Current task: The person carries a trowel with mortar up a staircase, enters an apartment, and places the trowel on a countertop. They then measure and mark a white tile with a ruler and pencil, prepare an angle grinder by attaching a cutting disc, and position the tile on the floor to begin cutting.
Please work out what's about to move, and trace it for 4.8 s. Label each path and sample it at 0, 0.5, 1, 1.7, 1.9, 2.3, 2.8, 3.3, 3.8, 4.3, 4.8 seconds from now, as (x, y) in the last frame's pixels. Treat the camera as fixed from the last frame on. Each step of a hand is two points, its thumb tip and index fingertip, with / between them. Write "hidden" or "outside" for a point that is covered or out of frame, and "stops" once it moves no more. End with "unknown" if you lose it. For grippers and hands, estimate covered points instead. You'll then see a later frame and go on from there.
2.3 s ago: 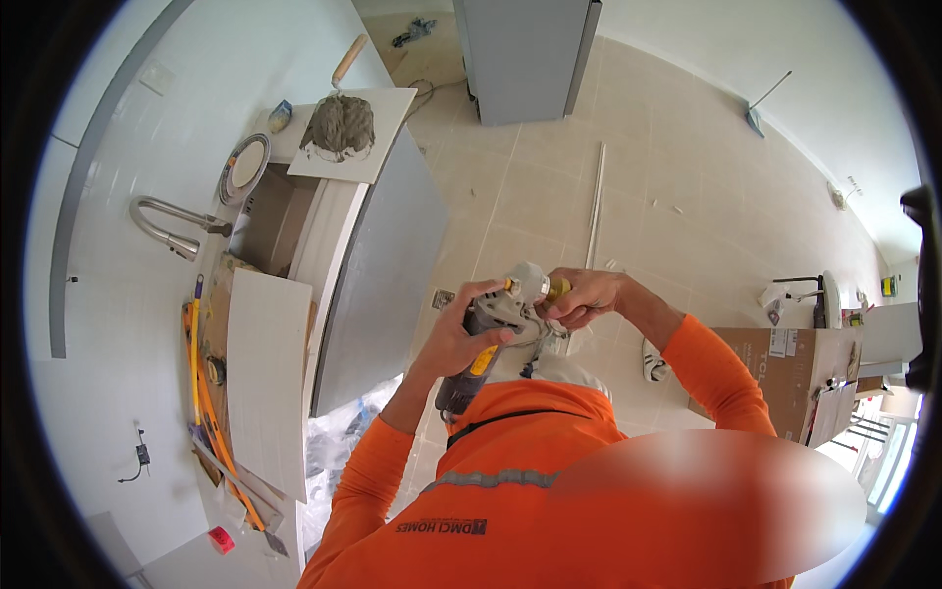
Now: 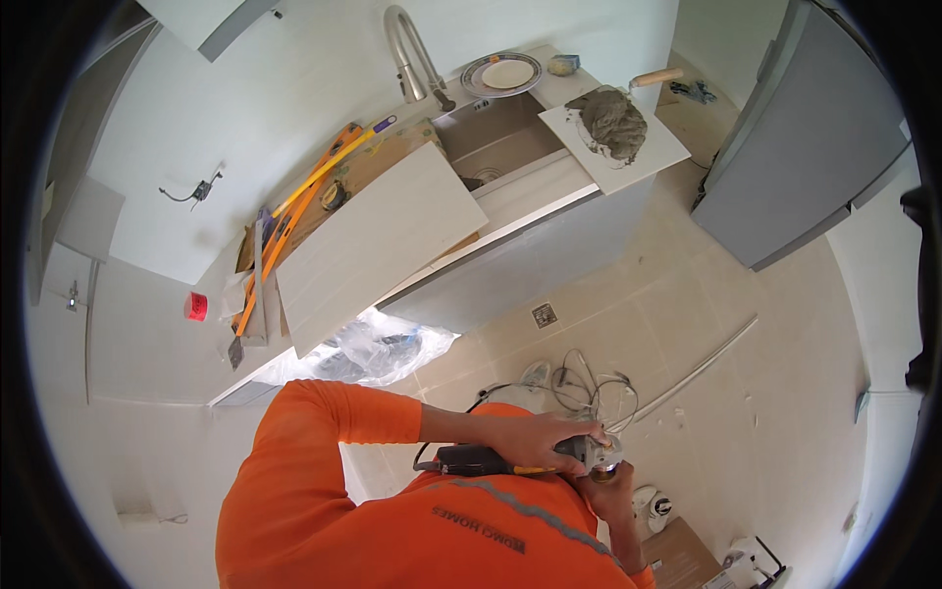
grey angle grinder: (523, 456) (559, 429) (602, 408) (618, 427) (612, 453) (641, 456) (648, 466) (674, 425) (701, 400) (702, 402) (728, 547)
gold hole saw bit: (605, 473) hidden hidden hidden hidden hidden hidden (714, 427) (757, 408) (738, 449) (733, 561)
left hand: (581, 471)/(605, 441) (592, 454)/(614, 424) (618, 423)/(630, 394) (616, 458)/(647, 427) (603, 488)/(641, 460) (631, 492)/(665, 464) (647, 495)/(672, 463) (693, 424)/(689, 385) (726, 388)/(719, 345) (726, 409)/(727, 376) (745, 552)/(749, 517)
right hand: (574, 470)/(584, 460) (593, 460)/(596, 443) (625, 422)/(641, 422) (630, 473)/(622, 463) (628, 495)/(619, 481) (652, 491)/(649, 467) (660, 486)/(664, 464) (710, 428)/(717, 414) (764, 406)/(753, 390) (743, 451)/(742, 433) (742, 563)/(736, 546)

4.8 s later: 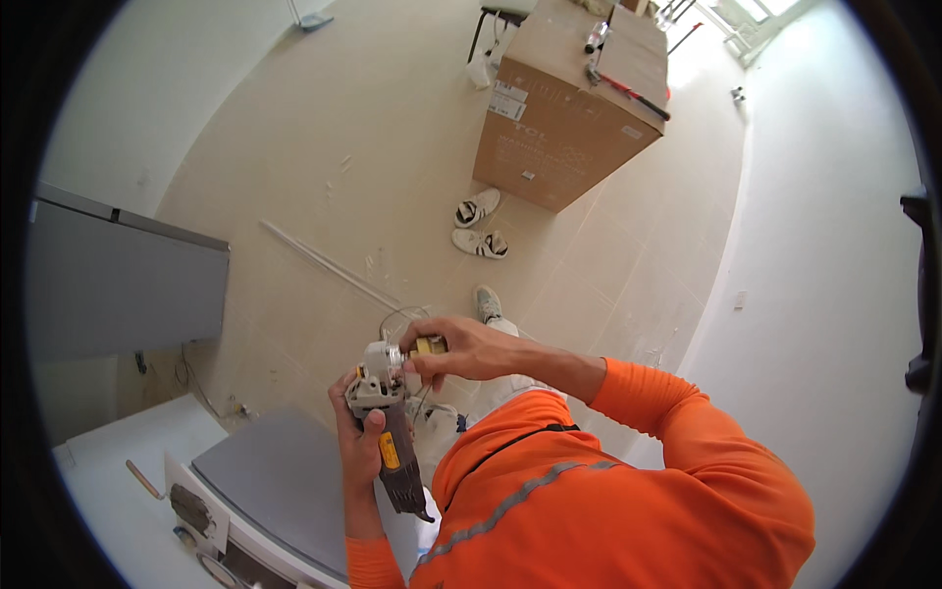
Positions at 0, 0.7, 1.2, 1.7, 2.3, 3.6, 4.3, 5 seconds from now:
grey angle grinder: (390, 427) (509, 235) (502, 265) (501, 226) (501, 197) (406, 317) (355, 458) (219, 429)
gold hole saw bit: (428, 349) (544, 168) (542, 197) (536, 150) (531, 131) (580, 43) hidden hidden
left hand: (378, 409)/(356, 369) (508, 200)/(467, 195) (499, 223)/(465, 214) (472, 185)/(508, 209) (476, 149)/(482, 159) (351, 315)/(394, 283) (314, 478)/(322, 433) (204, 436)/(208, 419)
right hand: (412, 362)/(406, 350) (544, 181)/(526, 172) (528, 167)/(518, 202) (547, 164)/(519, 152) (538, 150)/(523, 129) (568, 46)/(583, 40) (572, 67)/(599, 56) (254, 462)/(249, 434)

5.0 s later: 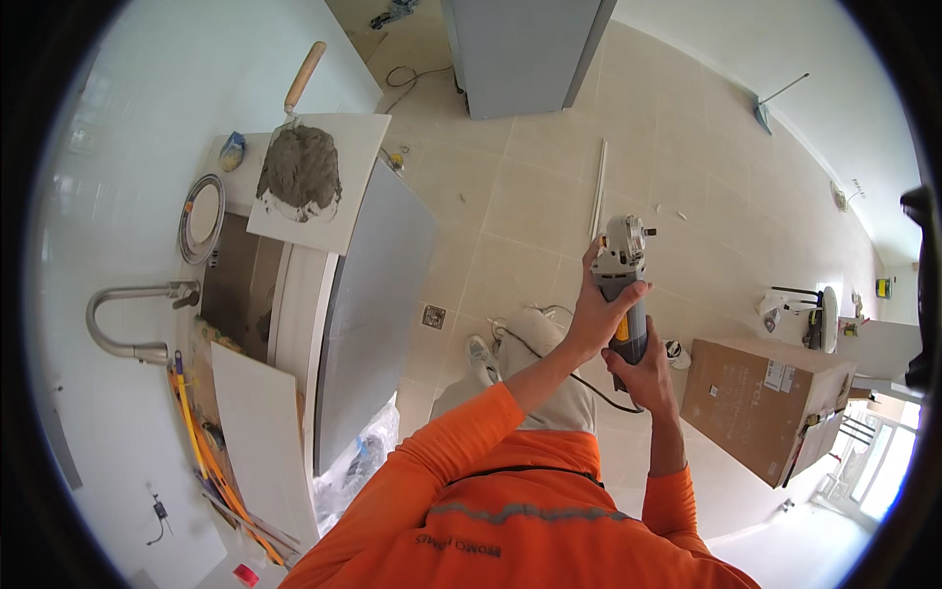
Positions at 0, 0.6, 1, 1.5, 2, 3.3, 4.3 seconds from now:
grey angle grinder: (624, 287) (490, 126) (467, 122) (441, 121) (442, 148) (449, 110) (634, 70)
yellow cutting disc: (396, 159) (396, 159) (396, 159) (396, 159) (405, 155) (429, 102) (570, 29)
left hand: (638, 284)/(605, 246) (484, 114)/(491, 122) (454, 119)/(466, 119) (429, 125)/(437, 126) (433, 147)/(443, 159) (442, 109)/(449, 112) (625, 59)/(608, 75)
right hand: (606, 355)/(625, 328) (535, 112)/(537, 115) (469, 108)/(472, 110) (421, 135)/(422, 134) (410, 164)/(408, 158) (440, 108)/(448, 110) (563, 21)/(572, 26)

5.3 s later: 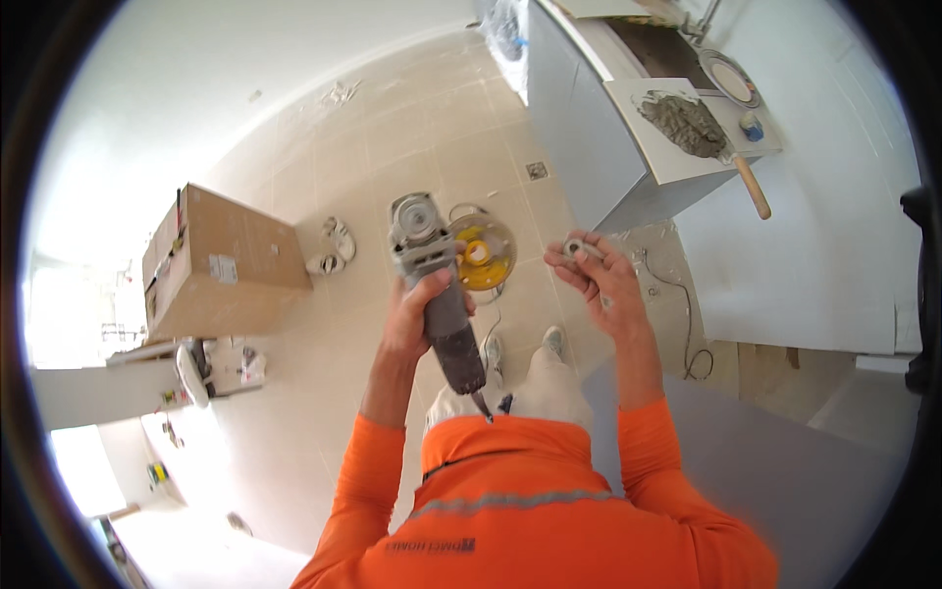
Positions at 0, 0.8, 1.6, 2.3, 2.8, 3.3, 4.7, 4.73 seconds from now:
grey angle grinder: (439, 292) (529, 280) (466, 284) (471, 287) (462, 297) (461, 290) (472, 284) (472, 284)
yellow cutting disc: (478, 252) (555, 258) (484, 251) (432, 196) (428, 212) (429, 206) (441, 202) (442, 201)
metal inner flange washer: (575, 250) (520, 191) (454, 206) hidden hidden hidden hidden hidden
left hand: (449, 272)/(459, 247) (539, 251)/(542, 252) (472, 261)/(487, 257) (471, 256)/(487, 242) (464, 268)/(479, 260) (463, 260)/(477, 252) (475, 253)/(489, 252) (476, 253)/(489, 252)
right hand: (581, 250)/(574, 240) (543, 218)/(531, 188) (484, 203)/(498, 184) (465, 181)/(481, 200) (454, 200)/(469, 219) (450, 193)/(472, 215) (451, 212)/(435, 192) (451, 212)/(437, 191)

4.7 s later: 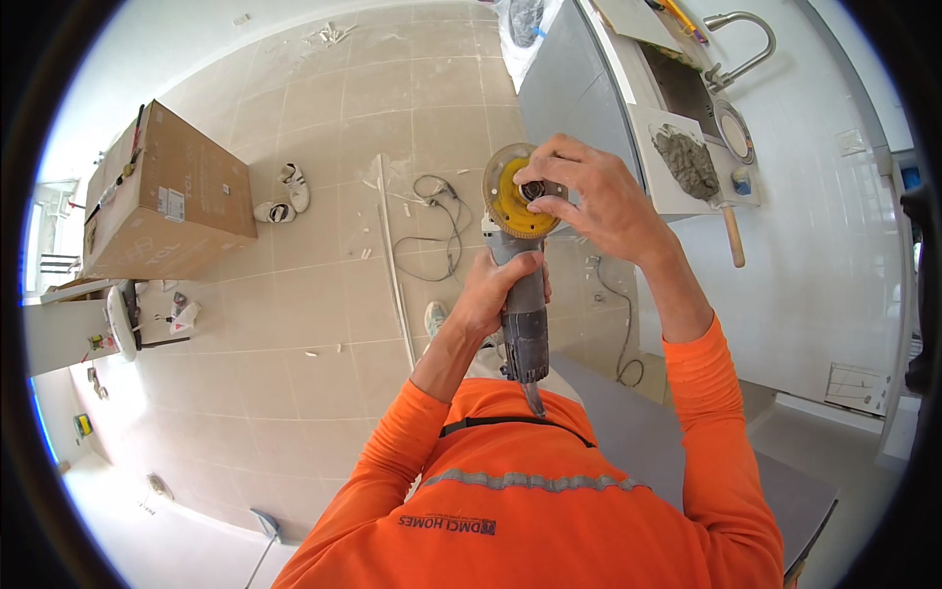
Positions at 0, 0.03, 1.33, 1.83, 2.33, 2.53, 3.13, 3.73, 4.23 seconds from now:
grey angle grinder: (521, 284) (521, 284) (515, 278) (506, 272) (498, 280) (507, 333) (539, 317) (500, 271) (471, 230)
yellow cutting disc: (524, 190) (524, 190) (526, 185) (562, 200) (561, 210) (591, 248) (630, 242) (561, 191) (471, 181)
metal lock nut: (533, 188) (533, 188) (537, 185) (571, 200) (570, 214) hidden hidden hidden hidden
left hand: (538, 254)/(542, 253) (538, 254)/(542, 253) (542, 252)/(533, 239) (537, 263)/(499, 188) (532, 277)/(512, 210) (548, 325)/(542, 248) (583, 318)/(577, 223) (537, 261)/(515, 192) (481, 209)/(475, 219)
right hand: (537, 206)/(528, 179) (537, 206)/(529, 178) (548, 200)/(543, 170) (567, 211)/(580, 188) (558, 228)/(581, 198) (579, 339)/(555, 286) (590, 258)/(612, 189) (524, 196)/(538, 144) (462, 186)/(461, 169)

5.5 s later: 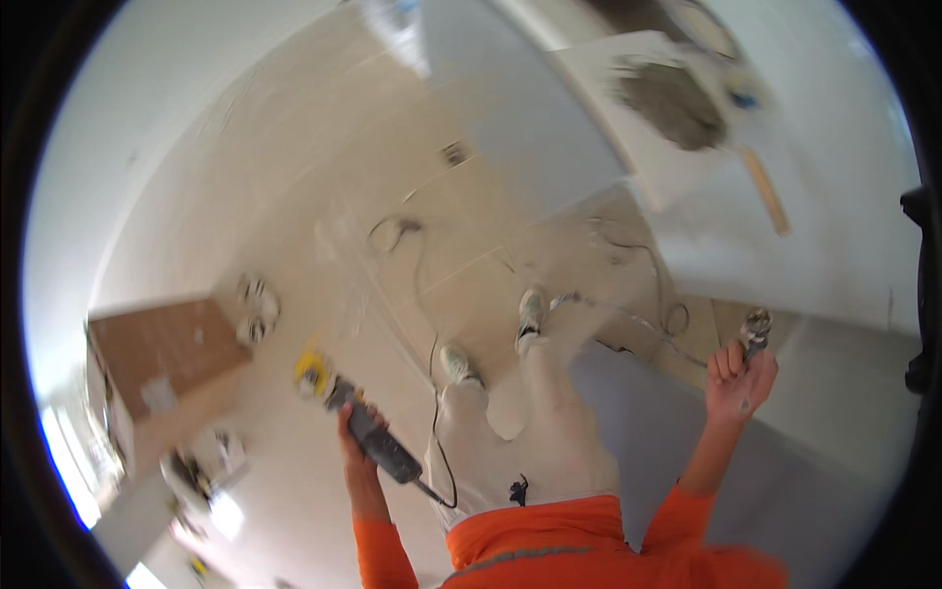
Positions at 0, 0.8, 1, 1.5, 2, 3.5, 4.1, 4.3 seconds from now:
grey angle grinder: (364, 424) hidden hidden hidden hidden (469, 212) (439, 130) (434, 150)
yellow cutting disc: (312, 374) hidden hidden hidden hidden (431, 122) (423, 96) (426, 113)
extension cord with plug: (618, 312) (663, 231) (648, 223) (645, 221) (639, 223) (374, 107) stops
left hand: (345, 403)/(360, 393) (564, 255)/(562, 267) (579, 241)/(576, 252) (581, 230)/(578, 240) (583, 219)/(582, 228) (290, 115)/(313, 120) outside outside
right hand: (768, 349)/(745, 326) (713, 228)/(709, 228) (707, 221)/(702, 222) (707, 220)/(702, 220) (706, 219)/(702, 219) (456, 253)/(454, 227) (452, 137)/(434, 151) (450, 152)/(431, 163)

